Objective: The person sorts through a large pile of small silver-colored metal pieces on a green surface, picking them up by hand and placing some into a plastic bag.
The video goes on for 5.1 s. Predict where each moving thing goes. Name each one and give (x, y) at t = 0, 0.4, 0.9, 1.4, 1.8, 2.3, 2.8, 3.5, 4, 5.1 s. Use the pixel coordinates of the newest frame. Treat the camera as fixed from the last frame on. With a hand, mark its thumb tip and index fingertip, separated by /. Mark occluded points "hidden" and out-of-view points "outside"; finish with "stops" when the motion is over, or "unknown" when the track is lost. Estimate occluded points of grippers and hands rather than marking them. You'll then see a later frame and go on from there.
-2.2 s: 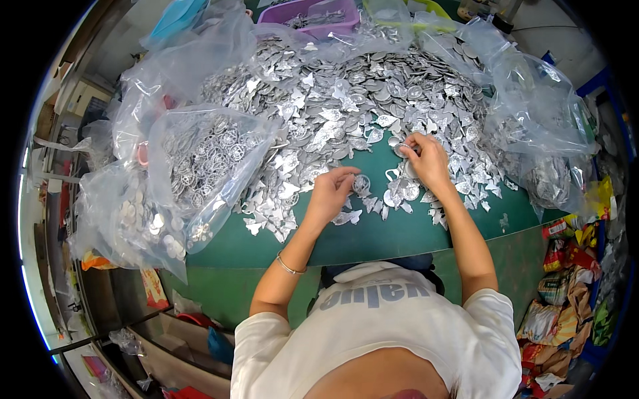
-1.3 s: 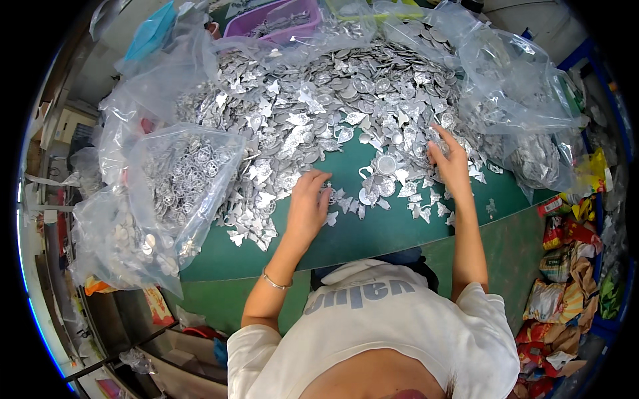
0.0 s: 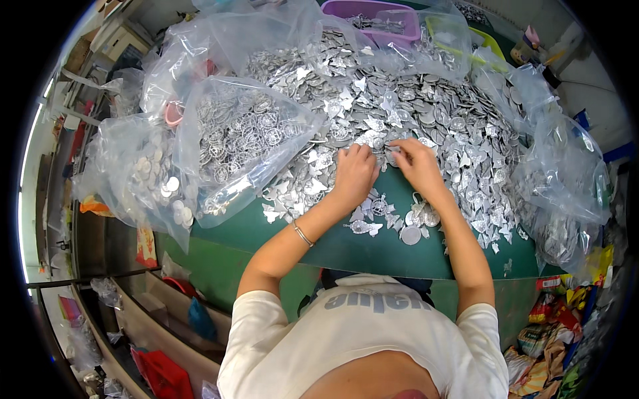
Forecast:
stack of silver metal discs: hidden hidden hidden hidden hidden hidden (382, 184) (402, 169) hidden (420, 169)
round silver metal disc: hidden (379, 159) (379, 178) (381, 199) (385, 214) stops
left hand: (376, 171)/(374, 163) (369, 155)/(376, 157) (375, 173)/(384, 172) (386, 197)/(390, 193) (387, 195)/(388, 185) (400, 167)/(403, 160) (385, 163)/(398, 171) (410, 150)/(420, 148) (432, 129)/(430, 125) (426, 149)/(433, 151)
right hand: (395, 155)/(393, 145) (404, 156)/(402, 142) (403, 139)/(398, 131) (424, 129)/(423, 126) (443, 145)/(441, 145) (442, 126)/(430, 128) (431, 125)/(435, 115) (438, 150)/(439, 142) (468, 138)/(472, 137) (443, 157)/(441, 147)

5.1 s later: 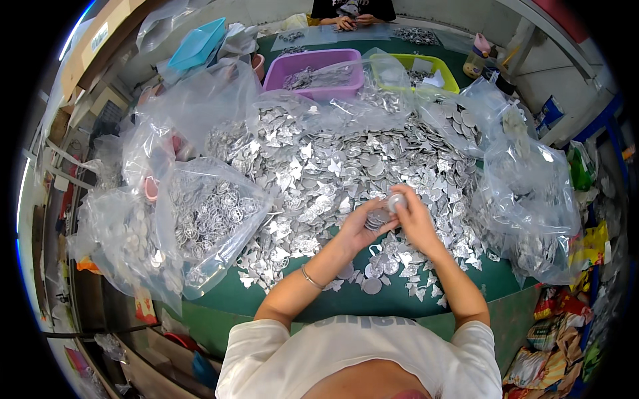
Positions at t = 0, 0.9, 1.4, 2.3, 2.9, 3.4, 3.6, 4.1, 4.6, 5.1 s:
stack of silver metal discs: (375, 219) (365, 232) (369, 230) (365, 223) (356, 226) (357, 233) (355, 235) (352, 229) (350, 225) (349, 231)
round silver metal disc: hidden hidden hidden hidden hidden hidden hidden (363, 177) (354, 220) (352, 227)
left hand: (379, 200)/(387, 198) (372, 215)/(378, 211) (373, 213)/(382, 208) (367, 206)/(373, 199) (362, 212)/(368, 203) (364, 216)/(370, 210) (362, 218)/(368, 212) (352, 209)/(358, 203) (353, 219)/(360, 203) (351, 216)/(359, 209)
right hand: (393, 207)/(391, 196) (400, 177)/(407, 176) (409, 187)/(412, 191) (376, 209)/(380, 206) (389, 162)/(391, 161) (388, 187)/(390, 180) (364, 175)/(364, 163) (369, 173)/(370, 170) (362, 158)/(358, 152) (367, 187)/(367, 177)

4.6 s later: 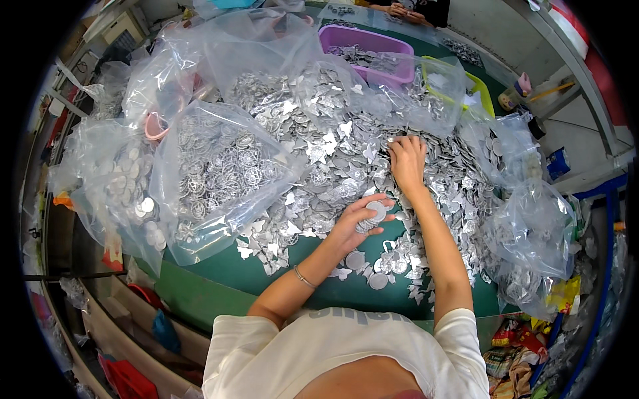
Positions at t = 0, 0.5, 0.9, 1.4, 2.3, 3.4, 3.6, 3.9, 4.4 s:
stack of silver metal discs: (370, 216) (368, 222) (366, 224) (354, 233) (341, 233) (339, 242) (342, 248) (344, 253) (347, 247)
left hand: (376, 211)/(385, 196) (374, 207)/(383, 203) (373, 211)/(381, 207) (363, 219)/(369, 219) (338, 215)/(348, 207) (335, 221)/(348, 218) (344, 232)/(349, 228) (345, 235)/(353, 237) (345, 230)/(356, 222)
right hand: (394, 152)/(392, 145) (395, 182)/(397, 173) (369, 183)/(376, 163) (342, 165)/(346, 153) (353, 187)/(357, 185) (355, 235)/(352, 227) (361, 196)/(354, 184) (366, 195)/(368, 190) (366, 217)/(367, 214)

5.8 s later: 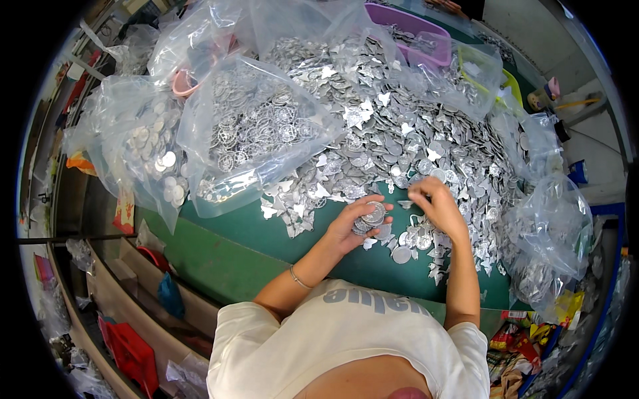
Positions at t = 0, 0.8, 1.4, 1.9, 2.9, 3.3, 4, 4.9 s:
stack of silver metal discs: (368, 218) (372, 223) (374, 222) (375, 224) (374, 226) (373, 226) (390, 224) (402, 215)
left hand: (372, 205)/(381, 198) (376, 209)/(382, 204) (378, 210)/(385, 203) (381, 212)/(388, 202) (380, 215)/(387, 205) (378, 216)/(385, 206) (377, 204)/(395, 198) (397, 213)/(397, 189)
right hand: (411, 192)/(412, 187) (395, 153)/(399, 146) (419, 160)/(413, 166) (425, 183)/(424, 181) (425, 178)/(425, 158) (432, 178)/(436, 171) (411, 215)/(402, 202) (405, 210)/(419, 189)

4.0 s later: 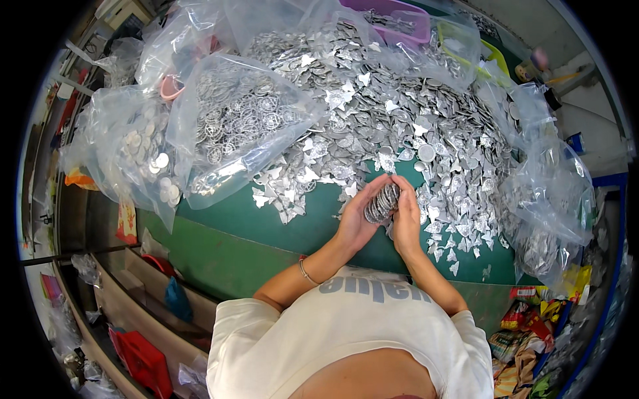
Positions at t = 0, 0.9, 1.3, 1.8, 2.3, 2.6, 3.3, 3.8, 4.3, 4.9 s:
stack of silver metal discs: (382, 202) (393, 192) (393, 190) (383, 194) (385, 182) (378, 178) (388, 199) (166, 213) hidden hidden
left hand: (367, 183)/(385, 176) (387, 190)/(386, 167) (391, 195)/(391, 168) (378, 181)/(381, 166) (376, 178)/(378, 161) (376, 174)/(383, 160) (385, 177)/(394, 169) (148, 213)/(150, 200) (130, 119)/(133, 113) (142, 148)/(137, 142)
right hand: (402, 191)/(393, 179) (395, 186)/(408, 164) (397, 182)/(405, 164) (421, 173)/(416, 166) (431, 175)/(422, 171) (433, 175)/(423, 170) (378, 201)/(391, 169) (375, 203)/(370, 195) (368, 207)/(363, 202) (363, 206)/(359, 201)

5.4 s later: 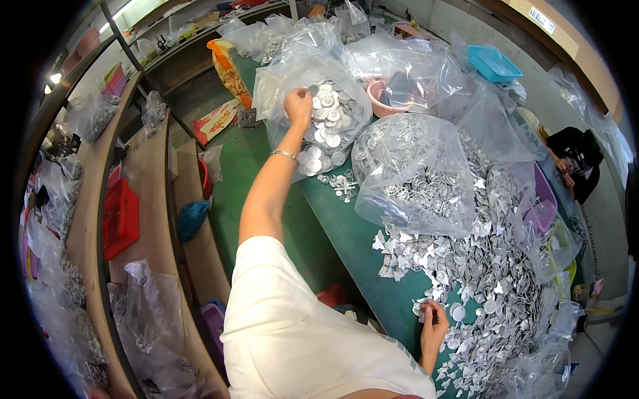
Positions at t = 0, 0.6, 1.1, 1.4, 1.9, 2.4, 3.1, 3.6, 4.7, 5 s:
clear plastic bag of metal discs: (316, 110) (316, 110) (316, 110) (316, 110) (316, 110) (316, 110) (316, 110) (323, 116) (329, 106) (334, 110)
few gray metal discs: hidden hidden hidden (318, 141) (412, 283) (433, 303) (457, 315) (448, 315) (440, 313) (437, 315)
left hand: (313, 95)/(310, 91) (342, 116)/(342, 108) (324, 96)/(326, 95) (316, 135)/(318, 130) (416, 268)/(426, 272) (438, 284)/(451, 287) (418, 282)/(425, 269) (289, 150)/(289, 166) (296, 124)/(308, 148) (300, 134)/(308, 157)
right hand: (429, 308)/(428, 302) (427, 309)/(427, 303) (428, 307)/(427, 302) (428, 308)/(427, 302) (440, 305)/(437, 295) (444, 305)/(454, 290) (466, 312)/(466, 302) (456, 311)/(455, 303) (448, 309)/(447, 302) (446, 310)/(444, 303)

